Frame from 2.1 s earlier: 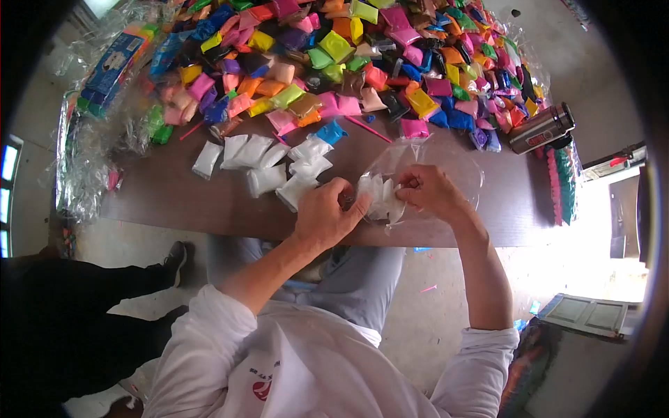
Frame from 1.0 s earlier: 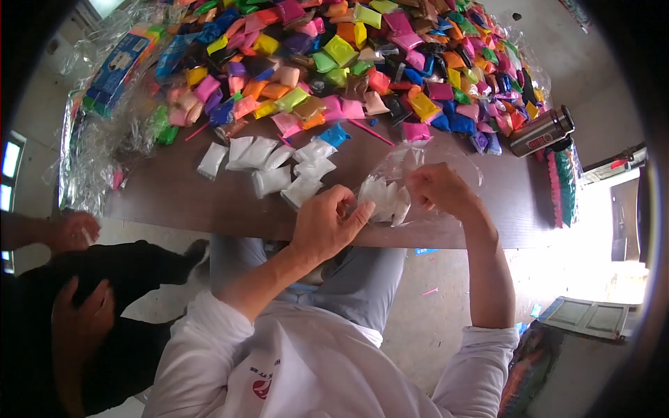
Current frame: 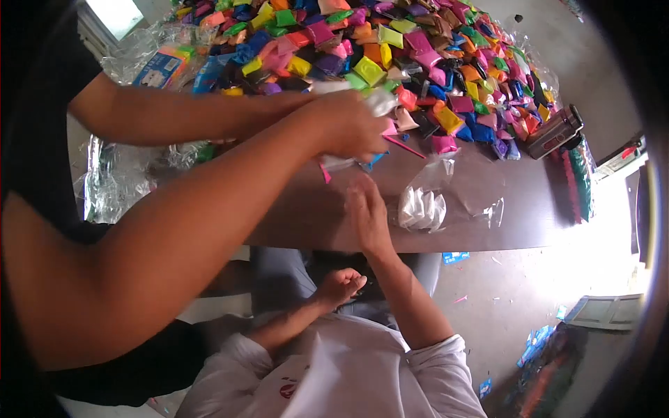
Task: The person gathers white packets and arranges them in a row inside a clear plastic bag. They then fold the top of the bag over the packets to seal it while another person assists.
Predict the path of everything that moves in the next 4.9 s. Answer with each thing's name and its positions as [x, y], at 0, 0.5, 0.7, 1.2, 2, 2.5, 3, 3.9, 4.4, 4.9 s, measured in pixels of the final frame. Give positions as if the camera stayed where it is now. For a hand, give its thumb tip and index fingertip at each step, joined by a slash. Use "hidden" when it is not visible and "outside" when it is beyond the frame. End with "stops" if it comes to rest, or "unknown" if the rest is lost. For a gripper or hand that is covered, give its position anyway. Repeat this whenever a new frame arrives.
clear plastic bag of white packets: [439, 201] [439, 201] [439, 201] [439, 201] [439, 201] [439, 201] [439, 201] [439, 201] [439, 201] [307, 208]
white packet: hidden hidden hidden [435, 163] [435, 163] [438, 161] [437, 166] [428, 174] [433, 176] [352, 168]
left hand: [347, 183]/[350, 195] [453, 243]/[451, 236] [438, 253]/[438, 252] [372, 232]/[369, 227] [352, 243]/[349, 244] [337, 245]/[335, 239] [348, 247]/[341, 244] [297, 223]/[307, 221] [317, 247]/[325, 242] [318, 256]/[319, 246]
right hand: [348, 196]/[358, 174] [350, 241]/[347, 228] [384, 300]/[375, 288] [479, 219]/[485, 198] [431, 194]/[435, 190] [433, 165]/[444, 155] [437, 171]/[446, 166] [423, 181]/[435, 160] [433, 171]/[441, 161] [345, 167]/[361, 143]

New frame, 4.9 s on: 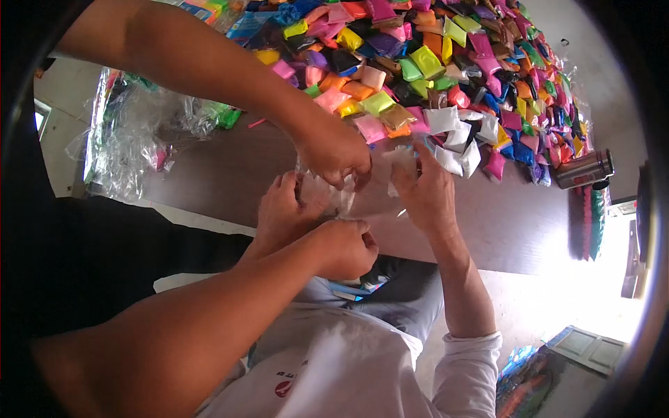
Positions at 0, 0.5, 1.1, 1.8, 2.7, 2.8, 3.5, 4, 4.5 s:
clear plastic bag of white packets: [334, 196] [343, 195] [341, 192] [343, 190] [360, 184] stops
white packet: [401, 167] [365, 188] [366, 196] [371, 200] stops
white packet: [470, 159] [470, 159] [470, 159] [470, 159] [470, 159] [470, 159] [478, 173] [458, 166] [472, 188]
white packet: [448, 161] [448, 161] [448, 161] [448, 161] [448, 161] [448, 161] [448, 161] [444, 163] [477, 194]
left hand: [346, 256]/[348, 244] [355, 235]/[344, 208] [340, 193]/[308, 172] [328, 191]/[303, 173] [266, 190]/[272, 190] [262, 196]/[275, 198] [363, 241]/[369, 245] [429, 272]/[428, 273] [471, 257]/[462, 255]
right hand: [397, 165]/[416, 141] [366, 190]/[380, 172] [368, 213]/[371, 173] [363, 218]/[368, 170] [410, 198]/[412, 176] [468, 175]/[468, 171] [474, 177]/[482, 179] [455, 178]/[458, 162] [477, 200]/[485, 182]

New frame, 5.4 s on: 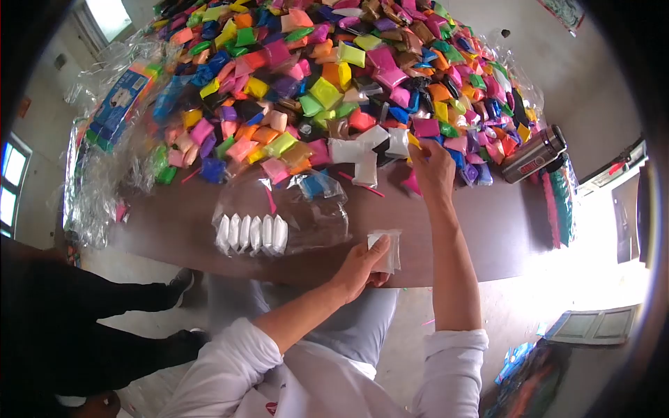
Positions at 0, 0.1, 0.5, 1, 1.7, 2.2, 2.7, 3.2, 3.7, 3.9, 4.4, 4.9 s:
white packet: [391, 252] [388, 251] [385, 251] [387, 247] [383, 250] [381, 247] [377, 245] [378, 250] [378, 251] [376, 251] [380, 251] [384, 251]
white packet: [398, 142] [397, 141] [411, 150] [405, 242] [398, 248] [393, 246] [388, 248] [391, 251] [390, 253] [388, 253] [391, 253] [396, 248]
white packet: [346, 150] [346, 150] [346, 150] [346, 150] [346, 150] [346, 150] [346, 150] [346, 150] [348, 150] [377, 142] [408, 252] [410, 243]
left hand: [385, 235]/[389, 258] [380, 234]/[386, 257] [376, 235]/[385, 255] [372, 238]/[387, 250] [369, 232]/[392, 245] [362, 225]/[394, 240] [359, 223]/[393, 237] [360, 225]/[387, 237] [357, 227]/[386, 240] [354, 227]/[384, 238] [359, 230]/[390, 241] [371, 233]/[397, 249]
right hand: [414, 145]/[420, 144] [403, 138]/[415, 140] [411, 155]/[426, 153] [408, 241]/[408, 234] [402, 249]/[404, 241] [390, 256]/[406, 234] [378, 260]/[400, 233] [405, 202]/[410, 193] [351, 163]/[348, 138] [372, 156]/[378, 134] [400, 255]/[414, 240] [401, 255]/[422, 231]

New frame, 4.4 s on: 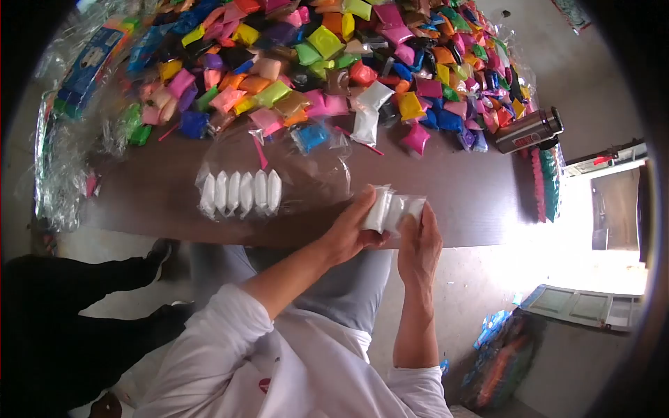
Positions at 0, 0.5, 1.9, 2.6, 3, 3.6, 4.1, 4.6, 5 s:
white packet: [377, 209] [385, 215] [381, 225] [380, 231] [368, 242] [298, 138] [303, 149] [301, 145] [305, 152]
white packet: [388, 210] [395, 210] [390, 222] [385, 225] [372, 236] [301, 137] [307, 146] [305, 143] [309, 150]
white packet: [397, 213] [404, 208] [402, 220] [391, 220] [376, 229] hidden hidden hidden hidden
white packet: [412, 212] [413, 203] [409, 214] [398, 207] [379, 216] hidden hidden hidden hidden
left hand: [365, 187]/[396, 200] [379, 191]/[402, 209] [366, 206]/[392, 241] [366, 206]/[394, 220] [350, 214]/[379, 231] [297, 191]/[327, 224] [290, 178]/[324, 219] [309, 197]/[326, 221] [305, 191]/[325, 215]
right hand: [408, 215]/[419, 200] [409, 216]/[431, 191] [389, 235]/[410, 205] [365, 235]/[393, 204] [352, 250]/[372, 218] [280, 157]/[302, 126] [290, 168]/[318, 123] [287, 164]/[314, 125] [296, 170]/[316, 129]

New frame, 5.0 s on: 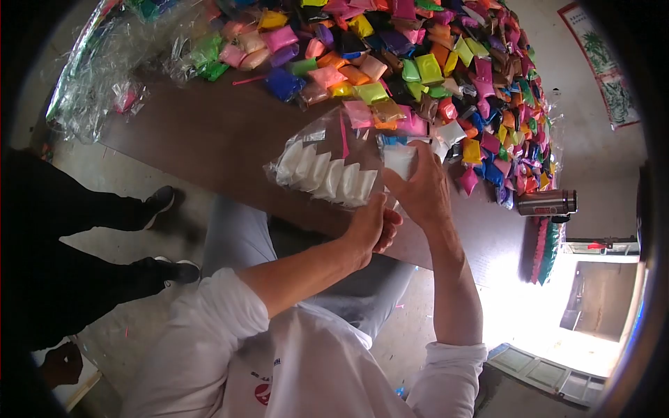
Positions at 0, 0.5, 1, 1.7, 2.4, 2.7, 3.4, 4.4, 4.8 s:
clear plastic bag of white packets: [334, 163] [338, 169] [335, 178] [343, 184] [345, 181] [343, 184] [343, 185] [354, 186] [354, 185]
white packet: [365, 186] [362, 186] [360, 193] [358, 196] [345, 193] [345, 191] [345, 193] [354, 199] [353, 198]
white packet: [399, 160] [382, 170] [375, 183] [370, 199] [357, 197] [357, 196] [358, 198] [368, 203] [369, 202]
white packet: [403, 160] [386, 170] [380, 183] [380, 206] [370, 200] [371, 200] [369, 201] [380, 207] [380, 206]
left hand: [383, 194]/[395, 221] [392, 217]/[399, 241] [395, 212]/[401, 242] [389, 231]/[391, 253] stops
right hand: [389, 173]/[413, 144] [374, 181]/[402, 151] [371, 198]/[396, 167] [377, 198]/[388, 190] [404, 200]/[404, 190] [387, 192]/[381, 173] [404, 196]/[396, 183] [467, 168]/[464, 167] [434, 154]/[440, 165]

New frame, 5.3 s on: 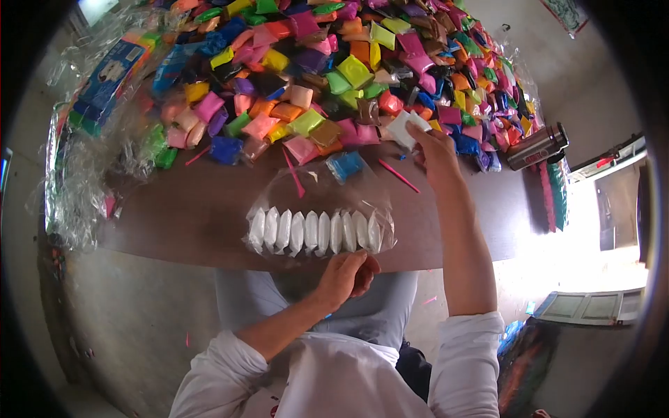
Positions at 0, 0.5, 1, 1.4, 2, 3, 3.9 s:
clear plastic bag of white packets: [319, 219] [319, 221] [317, 222] [316, 222] [314, 220] [307, 217] [304, 217]
white packet: [374, 232] [374, 230] [374, 230] [373, 228] [373, 222] [363, 220] [362, 221]
white packet: [403, 131] [393, 129] [412, 146] [400, 237] [394, 233] [396, 245] [372, 191]
white packet: [416, 121] [400, 120] [428, 127] [404, 209] [396, 206] [394, 231] [385, 164]
left hand: [361, 250]/[373, 272] [363, 251]/[375, 273] [364, 247]/[376, 273] [367, 241]/[379, 269] [370, 236]/[383, 260] [369, 229]/[380, 259] [366, 229]/[381, 258]
right hand: [408, 123]/[412, 137] [393, 116]/[407, 122] [421, 124]/[420, 126] [393, 219]/[389, 208] [383, 218]/[391, 203] [403, 245]/[389, 220] [369, 173]/[384, 159]

